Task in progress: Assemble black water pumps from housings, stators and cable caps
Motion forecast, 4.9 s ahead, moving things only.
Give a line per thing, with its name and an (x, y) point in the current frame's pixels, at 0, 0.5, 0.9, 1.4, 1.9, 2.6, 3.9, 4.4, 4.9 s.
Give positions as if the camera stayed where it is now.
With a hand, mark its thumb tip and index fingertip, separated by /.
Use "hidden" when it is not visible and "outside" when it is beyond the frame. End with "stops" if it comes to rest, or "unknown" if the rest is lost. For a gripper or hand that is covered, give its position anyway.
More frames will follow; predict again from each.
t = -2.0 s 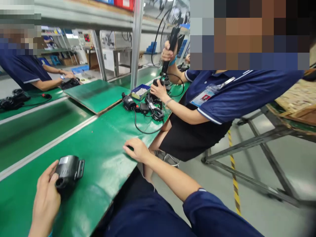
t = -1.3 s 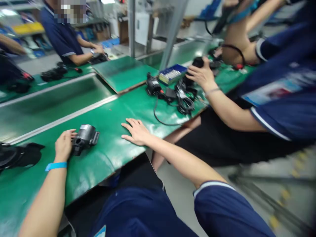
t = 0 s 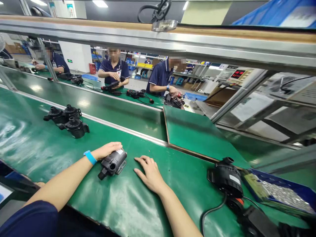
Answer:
black pump housing: (114, 163) (109, 162) (120, 160) (112, 154) (119, 156) (120, 157) (116, 153) (116, 154) (113, 154)
silver stator with copper coils: hidden hidden hidden hidden hidden hidden (236, 202) (171, 212) (118, 151)
black round cable cap: hidden hidden hidden hidden hidden hidden (204, 157) (145, 196) hidden
left hand: (124, 146)/(119, 152) (120, 152)/(119, 155) (127, 175)/(126, 170) (120, 168)/(116, 163) (119, 162)/(115, 163) (118, 164)/(117, 165) (119, 161)/(114, 162) (121, 163)/(112, 159) (121, 166)/(115, 144)
right hand: (135, 169)/(134, 159) (137, 169)/(135, 162) (137, 170)/(136, 162) (137, 168)/(136, 162) (137, 170)/(136, 159) (154, 150)/(155, 146) (264, 225)/(235, 179) (147, 214)/(188, 187) (109, 157)/(125, 143)

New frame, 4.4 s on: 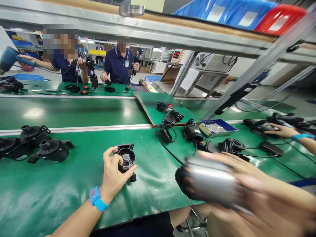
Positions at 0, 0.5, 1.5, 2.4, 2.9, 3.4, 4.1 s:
black pump housing: (126, 159) (125, 161) (126, 160) (126, 163) (128, 166) (128, 169) (132, 174)
silver stator with copper coils: (210, 181) (127, 155) (126, 158) (126, 160) (127, 165) (127, 162) hidden
black round cable cap: (184, 181) hidden hidden (147, 160) (140, 150) (139, 153) (136, 161)
left hand: (131, 163)/(122, 165) (132, 165)/(117, 149) (134, 169)/(121, 149) (132, 166)/(124, 148) (134, 171)/(132, 164) (133, 173)/(135, 168) (127, 168)/(126, 170)
right hand: (192, 193)/(213, 157) (121, 165)/(129, 144) (126, 168)/(126, 155) (154, 190)/(140, 142) (134, 159)/(142, 132) (136, 161)/(135, 145) (129, 175)/(134, 152)

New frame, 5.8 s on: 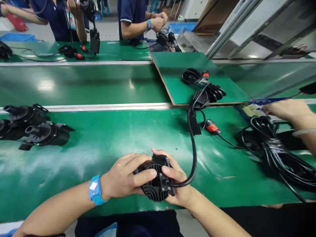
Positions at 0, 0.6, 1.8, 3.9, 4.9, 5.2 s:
black pump housing: (153, 170) (153, 181) (131, 146) (198, 133) (198, 133) (204, 135)
black pump housing: (49, 135) (49, 135) (49, 135) (49, 135) (120, 155) (119, 153)
black round cable cap: (157, 180) (163, 191) (152, 159) (219, 144) (219, 144) hidden
coiled black power cable: (203, 86) (203, 86) (217, 80) hidden outside outside
left hand: (151, 192)/(157, 173) (152, 187)/(165, 176) (138, 158)/(162, 150) (72, 137)/(82, 126) (120, 145)/(120, 140) (119, 141)/(121, 137)

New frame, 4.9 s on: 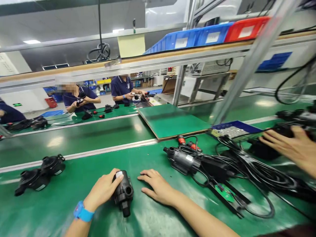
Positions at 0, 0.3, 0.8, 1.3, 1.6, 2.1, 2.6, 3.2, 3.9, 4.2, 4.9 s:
black pump housing: (123, 190) (122, 189) (126, 189) (124, 184) (123, 175) (123, 177) (125, 178) (124, 176) (125, 176) (131, 183) (132, 183)
silver stator with copper coils: hidden hidden hidden hidden hidden hidden (160, 122) (173, 118) (144, 183) (129, 177) (138, 176)
black round cable cap: hidden hidden hidden hidden hidden hidden (156, 113) (159, 124) (167, 160) (154, 158) (154, 158)
left hand: (122, 175)/(123, 173) (121, 173)/(123, 172) (123, 174)/(123, 174) (120, 179)/(119, 181) (122, 181)/(120, 182) (121, 181)/(120, 183) (121, 182)/(120, 184) (122, 180)/(121, 182) (127, 182)/(119, 185) (138, 189)/(122, 171) (140, 188)/(126, 167)
right hand: (143, 189)/(138, 178) (160, 163)/(156, 155) (165, 159)/(160, 154) (158, 164)/(155, 158) (158, 161)/(155, 156) (157, 125)/(161, 119) (156, 121)/(158, 121) (174, 106)/(172, 110) (144, 197)/(151, 158) (120, 186)/(138, 156) (128, 179)/(140, 162)

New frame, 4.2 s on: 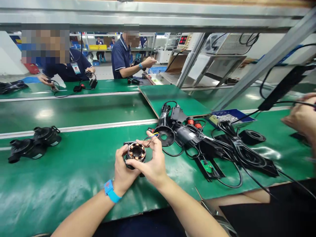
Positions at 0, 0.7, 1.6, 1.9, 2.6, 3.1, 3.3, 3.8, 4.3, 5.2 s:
black pump housing: (131, 157) (133, 156) (134, 153) (132, 151) (133, 154) (131, 157) (129, 155) (123, 155) (126, 155) (150, 146)
silver stator with copper coils: (136, 153) (144, 152) (134, 153) (131, 152) (131, 157) (130, 161) (129, 157) hidden hidden hidden
black round cable cap: (164, 136) (164, 136) (170, 158) (156, 162) (145, 144) (137, 142) (136, 143) (136, 145) (136, 149) (133, 152)
left hand: (140, 162)/(126, 147) (143, 162)/(130, 143) (143, 160)/(123, 139) (139, 158)/(118, 137) (135, 162)/(134, 150) (136, 164)/(134, 156) (137, 165)/(136, 161) (139, 167)/(141, 161) (139, 166)/(140, 162) (140, 162)/(136, 148)
right hand: (126, 161)/(146, 133) (134, 154)/(146, 139) (129, 167)/(138, 144) (152, 173)/(149, 148) (139, 157)/(139, 127) (134, 151)/(136, 128) (134, 153)/(133, 132) (140, 148)/(134, 139) (135, 159)/(137, 144) (132, 165)/(135, 136)

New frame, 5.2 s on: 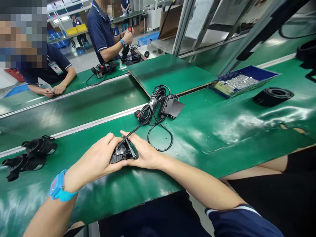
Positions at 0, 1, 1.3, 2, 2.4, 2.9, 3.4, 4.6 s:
black pump housing: (121, 153) (108, 153) (108, 159) (108, 158) (108, 158) (108, 158) (108, 158) (177, 120)
black round cable cap: (118, 153) (124, 158) (126, 159) hidden hidden (127, 152) (127, 152) (178, 129)
coiled black power cable: (152, 105) (152, 105) (152, 105) (158, 107) (150, 114) (170, 126) (167, 90) (224, 124)
black control box: (175, 109) (175, 109) (175, 109) (176, 108) (183, 108) (253, 92) hidden (255, 146)
left hand: (128, 161)/(124, 146) (130, 171)/(120, 152) (118, 161)/(123, 145) (157, 114)/(151, 111) (147, 116)/(149, 121) (170, 125)/(167, 131) (167, 118)/(160, 110) (165, 126)/(179, 118)
right hand: (122, 165)/(120, 133) (129, 165)/(124, 147) (149, 146)/(146, 134) (175, 108)/(182, 101) (189, 105)/(192, 96) (256, 91)/(278, 71) (219, 113)/(219, 88) (212, 114)/(209, 119)

